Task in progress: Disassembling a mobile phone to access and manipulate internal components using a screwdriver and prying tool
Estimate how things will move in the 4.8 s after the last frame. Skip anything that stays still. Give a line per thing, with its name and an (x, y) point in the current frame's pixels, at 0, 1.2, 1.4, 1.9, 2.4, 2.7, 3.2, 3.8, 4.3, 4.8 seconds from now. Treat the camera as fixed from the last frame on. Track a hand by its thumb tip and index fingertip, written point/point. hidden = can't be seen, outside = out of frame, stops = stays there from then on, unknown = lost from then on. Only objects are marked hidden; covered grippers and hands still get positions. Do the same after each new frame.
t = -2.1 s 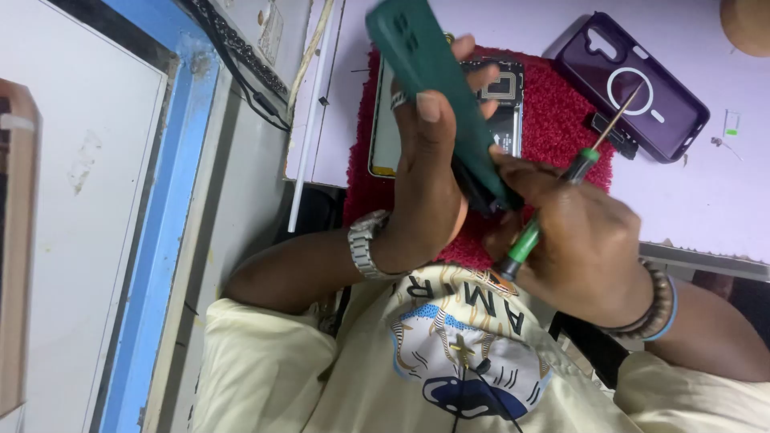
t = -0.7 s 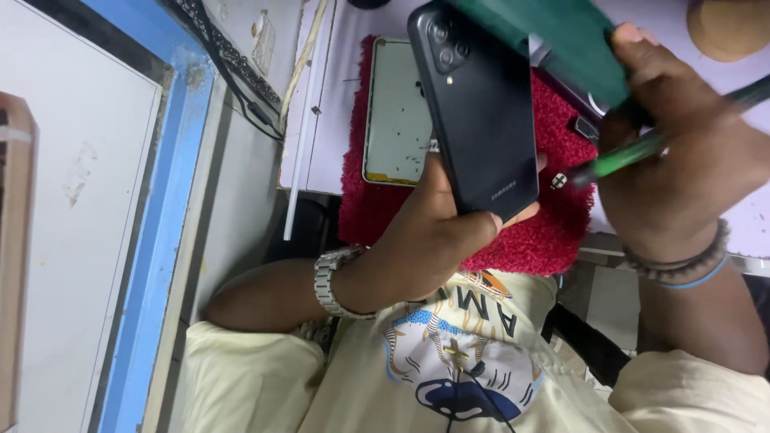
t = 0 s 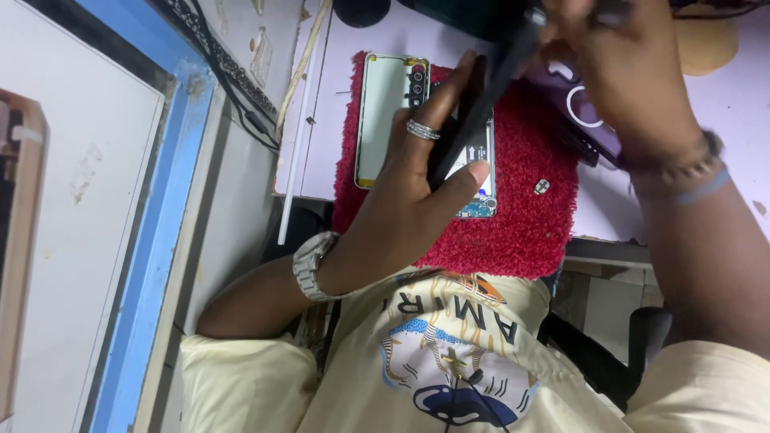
dark green phone case: (469, 14) (498, 10) (498, 10) hidden hidden hidden hidden hidden hidden hidden
black Samsung phone: (475, 102) (399, 81) (448, 109) (455, 126) (480, 138) (469, 138) (466, 137) (466, 135) (459, 133) (453, 127)
green-handled screwdriver: (602, 12) (718, 130) (665, 133) (687, 157) (584, 244) (617, 254) (593, 254) (585, 264) (558, 269) (601, 283)
left hand: (480, 170)/(462, 69) (417, 126)/(379, 72) (466, 141)/(445, 99) (458, 128)/(459, 123) (482, 145)/(482, 139) (473, 141)/(475, 131) (470, 139)/(469, 133) (469, 140)/(468, 132) (466, 136)/(465, 119) (463, 134)/(456, 109)
right hand: outside/(547, 31) (690, 142)/(716, 137) (653, 143)/(673, 142) (677, 145)/(678, 119) (516, 209)/(526, 199) (567, 248)/(537, 223) (552, 237)/(535, 218) (546, 248)/(525, 218) (516, 236)/(508, 213) (555, 275)/(550, 228)

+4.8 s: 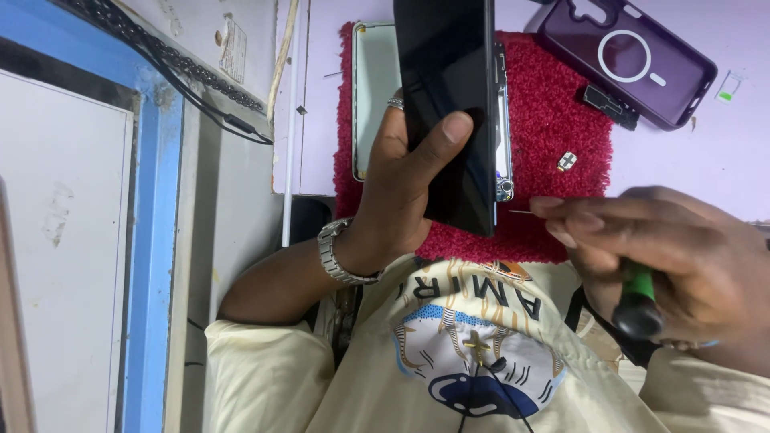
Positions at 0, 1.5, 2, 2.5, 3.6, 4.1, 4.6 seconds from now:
black Samsung phone: (450, 111) (480, 125) (482, 128) (477, 127) (473, 123) (459, 106) (444, 92)
green-handled screwdriver: (638, 295) (614, 268) (609, 287) (594, 307) (578, 295) (575, 236) (572, 173)
thin SIM ejector pin: (520, 212) (503, 235) (507, 238) (505, 239) hidden hidden hidden
left hand: (462, 121)/(454, 85) (479, 147)/(466, 125) (481, 151)/(475, 116) (475, 147)/(468, 127) (472, 142)/(466, 122) (462, 114)/(453, 83) (457, 118)/(422, 70)
right hand: (581, 281)/(572, 231) (574, 251)/(531, 227) (567, 262)/(534, 237) (547, 261)/(521, 250) (523, 247)/(513, 240) (750, 11)/(741, 0) (514, 189)/(512, 179)

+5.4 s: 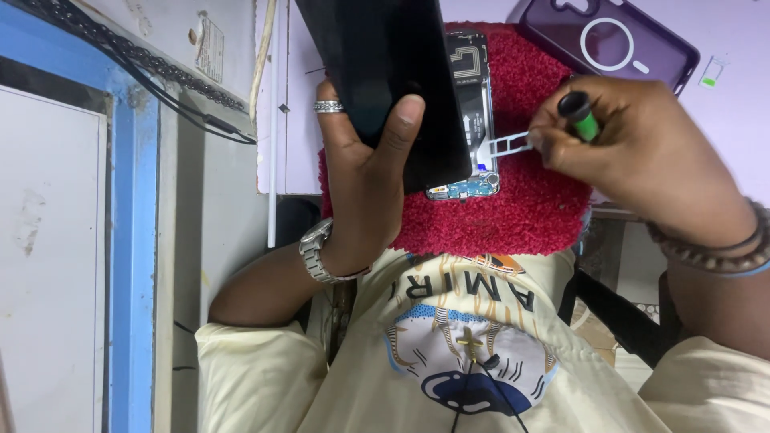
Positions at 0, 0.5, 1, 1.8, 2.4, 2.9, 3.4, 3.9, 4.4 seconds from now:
black Samsung phone: (391, 78) (410, 91) (494, 183) (432, 92) (418, 99) (419, 97) (429, 95) (436, 89) (425, 99)
green-handled screwdriver: (582, 118) (619, 68) (764, 70) (757, 81) stops
white SIM card tray: (511, 144) (545, 77) stops
left hand: (413, 105)/(363, 56) (403, 108)/(361, 65) (455, 159)/(474, 162) (451, 153)/(375, 61) (460, 156)/(363, 47) (475, 170)/(369, 59) (472, 166)/(368, 37) (485, 184)/(380, 54) (409, 116)/(404, 67)
right hand: (543, 151)/(537, 143) (572, 80)/(632, 80) (760, 83)/(738, 90) (486, 192)/(478, 141) (485, 205)/(463, 150) (489, 207)/(466, 166) (485, 206)/(464, 166) (488, 202)/(466, 194) (466, 204)/(458, 178)

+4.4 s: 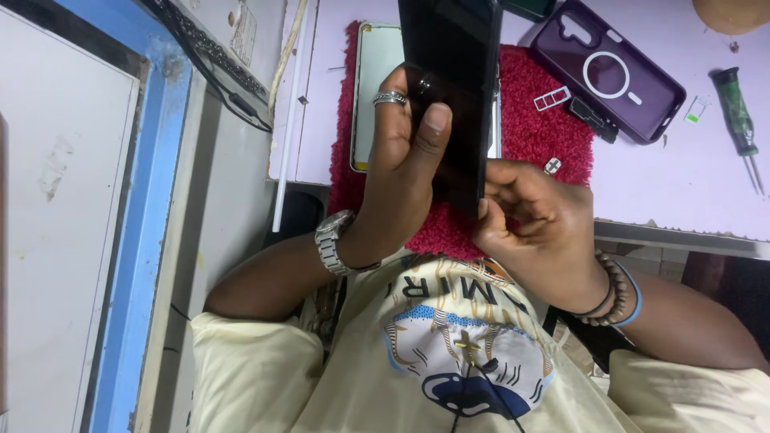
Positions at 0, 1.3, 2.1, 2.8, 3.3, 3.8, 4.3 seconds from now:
black Samsung phone: (452, 96) (493, 113) (516, 144) (489, 184) (489, 191) (514, 115) (463, 128)
left hand: (441, 106)/(436, 65) (461, 131)/(427, 82) (483, 158)/(464, 101) (478, 172)/(487, 105) (487, 174)/(494, 110) (423, 107)/(345, 31) (430, 80)/(413, 54)
right hand: (478, 200)/(473, 174) (498, 191)/(492, 167) (586, 146)/(571, 100) (569, 207)/(545, 157) (565, 202)/(532, 141) (599, 167)/(612, 88) (526, 206)/(529, 146)

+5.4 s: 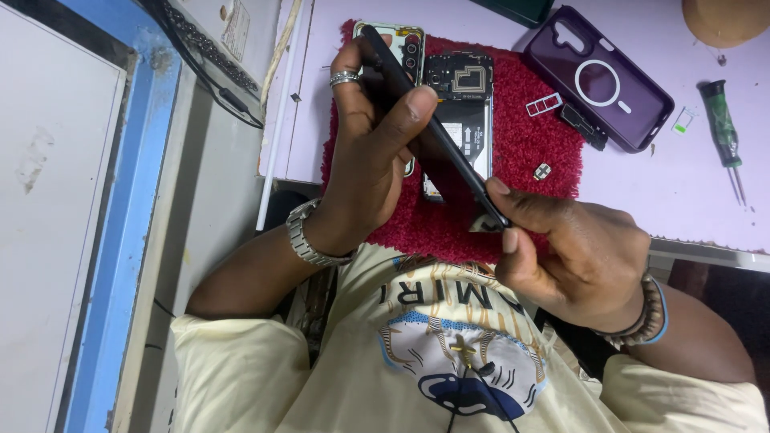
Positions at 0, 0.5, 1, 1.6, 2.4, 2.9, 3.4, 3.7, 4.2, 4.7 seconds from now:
black Samsung phone: (433, 132) (418, 129) (426, 122) (519, 95) (540, 126) (568, 139) (562, 150) (550, 153) (619, 95) (449, 100)
left hand: (425, 100)/(377, 45) (443, 121)/(375, 45) (477, 155)/(381, 42) (526, 203)/(454, 75) (532, 235)/(508, 101) (529, 207)/(541, 121) (498, 164)/(549, 140) (481, 133)/(549, 135) (497, 207)/(457, 75) (400, 119)/(492, 106)
right hand: (511, 219)/(506, 208) (488, 231)/(479, 180) (484, 218)/(472, 184) (517, 188)/(515, 145) (570, 173)/(580, 136) (644, 189)/(652, 117) (658, 205)/(652, 148) (625, 216)/(636, 109) (645, 190)/(683, 119) (432, 229)/(450, 163)

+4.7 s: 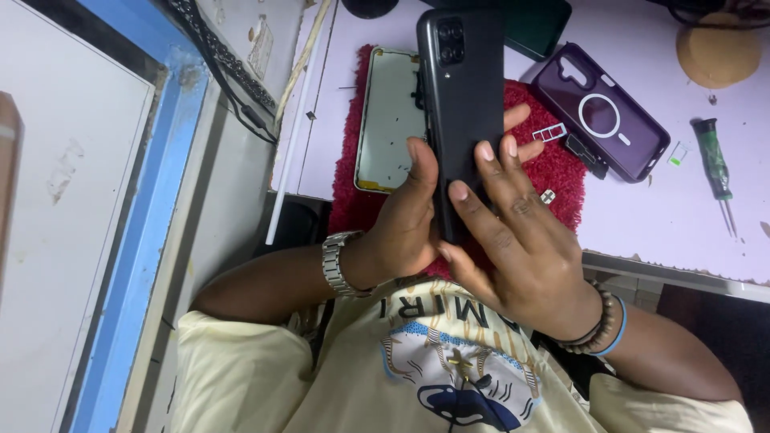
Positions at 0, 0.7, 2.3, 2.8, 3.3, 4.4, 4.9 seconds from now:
black Samsung phone: (460, 126) (454, 118) (535, 188) (521, 180) (477, 139) (480, 154) (478, 153)
black phone back cover: (467, 120) (559, 107) hidden hidden hidden hidden hidden
green-handled screwdriver: (715, 166) (715, 166) (715, 166) (693, 205) (678, 233) (558, 252) (563, 253)
left hand: (412, 142)/(499, 132) (402, 130)/(487, 100) (500, 183)/(554, 173) (466, 161)/(552, 167) (424, 134)/(508, 126) (436, 149)/(503, 145) (435, 148)/(506, 142)
right hand: (439, 248)/(460, 186) (612, 220)/(629, 134) unknown

